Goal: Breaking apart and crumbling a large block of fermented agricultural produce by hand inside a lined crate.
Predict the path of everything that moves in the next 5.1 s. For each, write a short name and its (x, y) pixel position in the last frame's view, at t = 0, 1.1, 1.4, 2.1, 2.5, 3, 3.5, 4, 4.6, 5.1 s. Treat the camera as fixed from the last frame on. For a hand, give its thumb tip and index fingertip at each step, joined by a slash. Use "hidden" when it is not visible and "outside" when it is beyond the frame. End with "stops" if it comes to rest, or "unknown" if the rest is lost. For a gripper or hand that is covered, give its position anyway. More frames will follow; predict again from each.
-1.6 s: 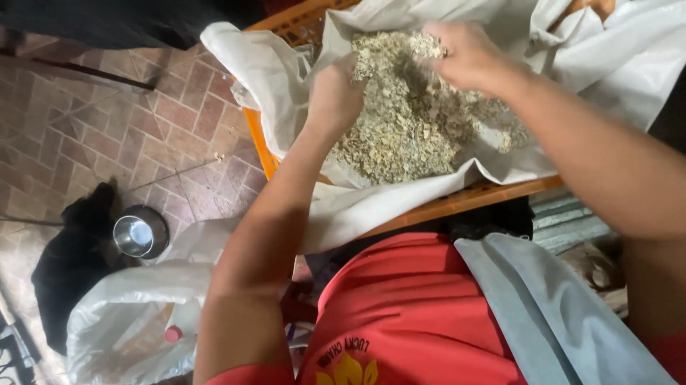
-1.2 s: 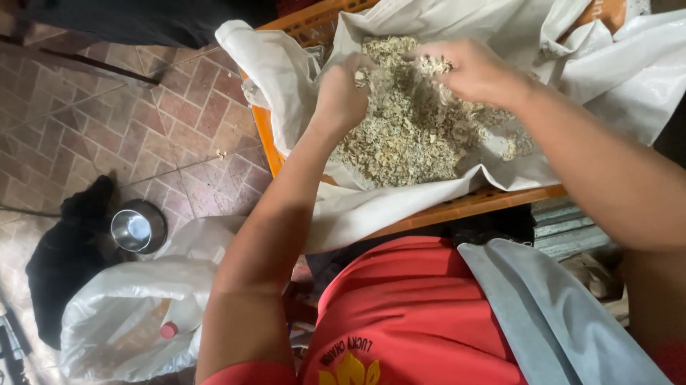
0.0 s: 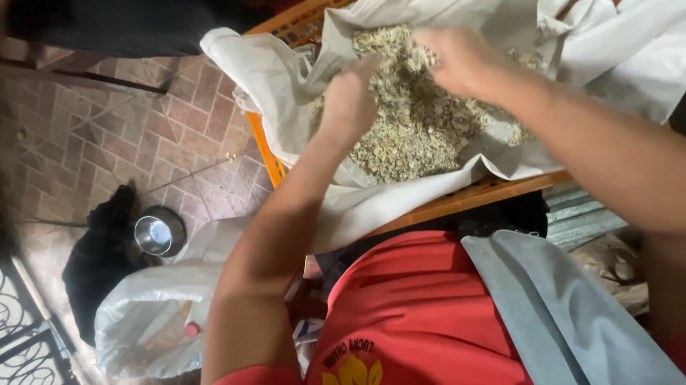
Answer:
left hand: (349, 101)/(380, 65) (357, 85)/(359, 84) (385, 91)/(384, 71) (408, 143)/(395, 64) (371, 101)/(390, 59) (384, 72)/(363, 89) (385, 93)/(390, 48) (334, 111)/(331, 105) (336, 113)/(342, 76) (369, 125)/(367, 128)
right hand: (443, 70)/(413, 55) (422, 45)/(431, 45) (427, 63)/(413, 55) (433, 121)/(402, 55) (446, 67)/(410, 46) (429, 71)/(416, 36) (414, 81)/(391, 47) (482, 44)/(457, 34) (470, 86)/(436, 33) (451, 109)/(426, 59)

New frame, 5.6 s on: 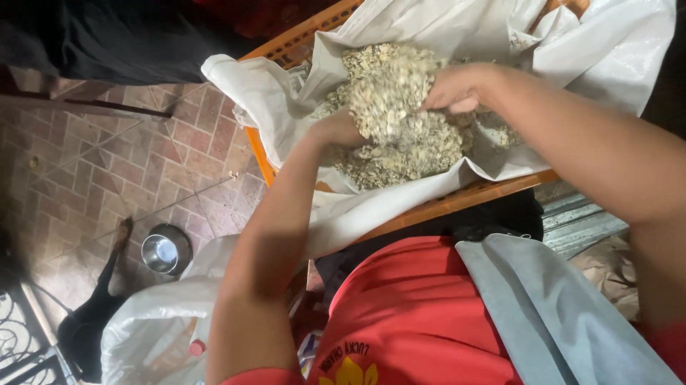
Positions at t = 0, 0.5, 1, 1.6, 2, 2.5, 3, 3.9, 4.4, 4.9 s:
left hand: (376, 132)/(377, 123) (353, 93)/(342, 66) (370, 88)/(380, 78) (357, 79)/(371, 70) (373, 75)/(350, 90) (348, 116)/(375, 89) (346, 86)/(353, 83) (358, 81)/(358, 76) (366, 96)/(370, 68) (353, 114)/(376, 77)
right hand: (419, 116)/(424, 69) (424, 53)/(405, 49) (409, 45)/(395, 45) (414, 83)/(380, 67) (398, 46)/(428, 55) (428, 83)/(394, 84) (406, 67)/(408, 77) (404, 57)/(395, 47) (392, 76)/(384, 59) (420, 83)/(388, 71)

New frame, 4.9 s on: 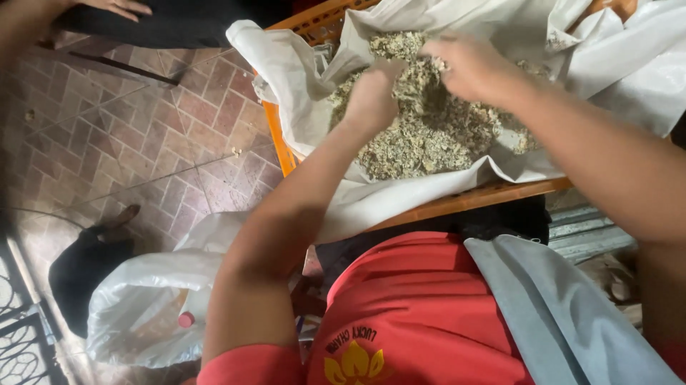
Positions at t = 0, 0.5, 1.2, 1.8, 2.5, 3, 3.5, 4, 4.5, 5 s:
left hand: (376, 103)/(405, 67) (393, 56)/(380, 80) (396, 98)/(401, 60) (415, 173)/(409, 80) (384, 104)/(406, 58) (420, 80)/(395, 52) (388, 92)/(386, 37) (400, 84)/(393, 59) (382, 91)/(384, 58) (349, 96)/(361, 78)
right hand: (453, 77)/(420, 61) (446, 61)/(434, 28) (428, 55)/(428, 50) (447, 154)/(411, 61) (451, 80)/(423, 54) (445, 64)/(454, 39) (450, 64)/(452, 63) (431, 48)/(439, 28) (437, 50)/(440, 45) (513, 42)/(501, 55)

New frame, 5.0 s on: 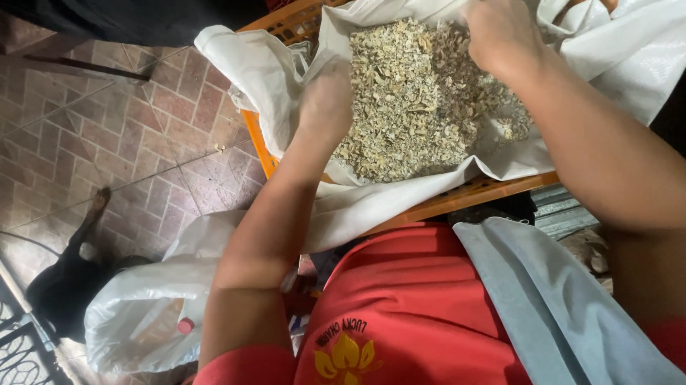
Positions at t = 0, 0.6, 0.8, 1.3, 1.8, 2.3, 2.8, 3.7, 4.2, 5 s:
left hand: (331, 96)/(342, 76) (351, 124)/(356, 127) (361, 130)/(365, 132) (374, 122)/(370, 114) (366, 112)/(364, 86) (381, 104)/(364, 96) (378, 89)/(381, 69) (373, 123)/(387, 39) (379, 127)/(386, 40) (384, 117)/(385, 77)
right hand: (495, 34)/(483, 49) (464, 87)/(460, 96) (456, 99)/(447, 110) (468, 101)/(442, 50) (462, 83)/(460, 79) (420, 76)/(409, 60) (417, 68)/(410, 45) (433, 117)/(396, 41) (446, 109)/(396, 42) (433, 101)/(412, 81)

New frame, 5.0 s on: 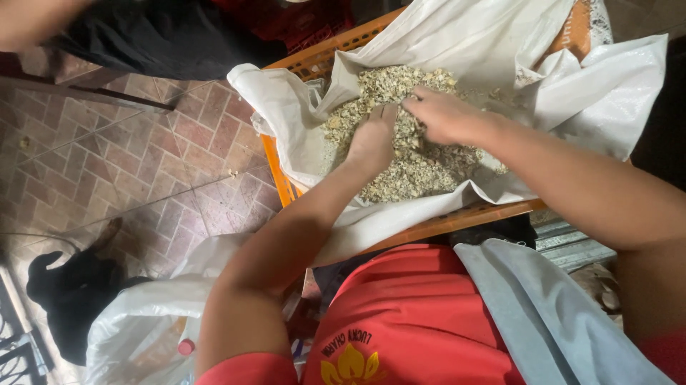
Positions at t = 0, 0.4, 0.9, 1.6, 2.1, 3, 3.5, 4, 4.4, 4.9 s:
left hand: (389, 147)/(390, 111) (374, 135)/(392, 117) (399, 114)/(366, 100) (391, 115)/(370, 92) (391, 106)/(385, 107) (329, 136)/(331, 132) (344, 137)/(347, 129) (371, 145)/(367, 148) (376, 149)/(376, 145) (367, 119)/(372, 107)
right hand: (432, 132)/(414, 115) (436, 111)/(430, 111) (414, 117)/(400, 85) (415, 100)/(413, 97) (410, 94)/(437, 110) (460, 83)/(438, 76) (450, 105)/(425, 81) (437, 127)/(434, 122) (433, 132)/(433, 120) (402, 134)/(412, 81)

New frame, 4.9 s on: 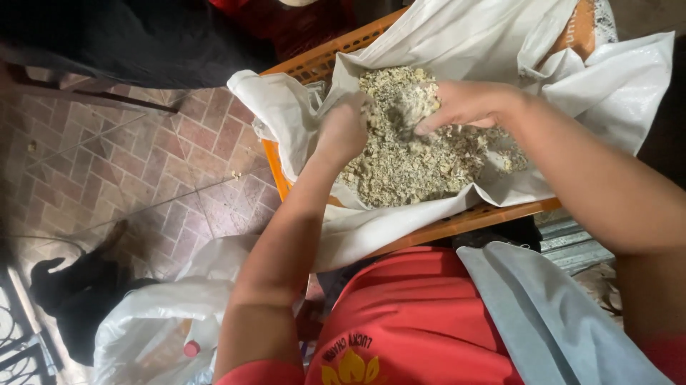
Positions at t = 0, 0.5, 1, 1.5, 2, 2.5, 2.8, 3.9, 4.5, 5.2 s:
left hand: (367, 122)/(371, 110) (381, 93)/(379, 103) (390, 113)/(389, 109) (385, 117)/(390, 117) (385, 116)/(385, 119) (379, 111)/(377, 115) (396, 166)/(391, 107) (366, 132)/(383, 102) (375, 123)/(372, 99) (347, 181)/(343, 175)
right hand: (402, 137)/(411, 84) (408, 122)/(408, 84) (412, 109)/(397, 101) (419, 100)/(410, 102) (416, 95)/(432, 106) (411, 94)/(440, 104) (413, 165)/(410, 118) (430, 103)/(410, 87) (420, 87)/(419, 84) (486, 141)/(488, 146)

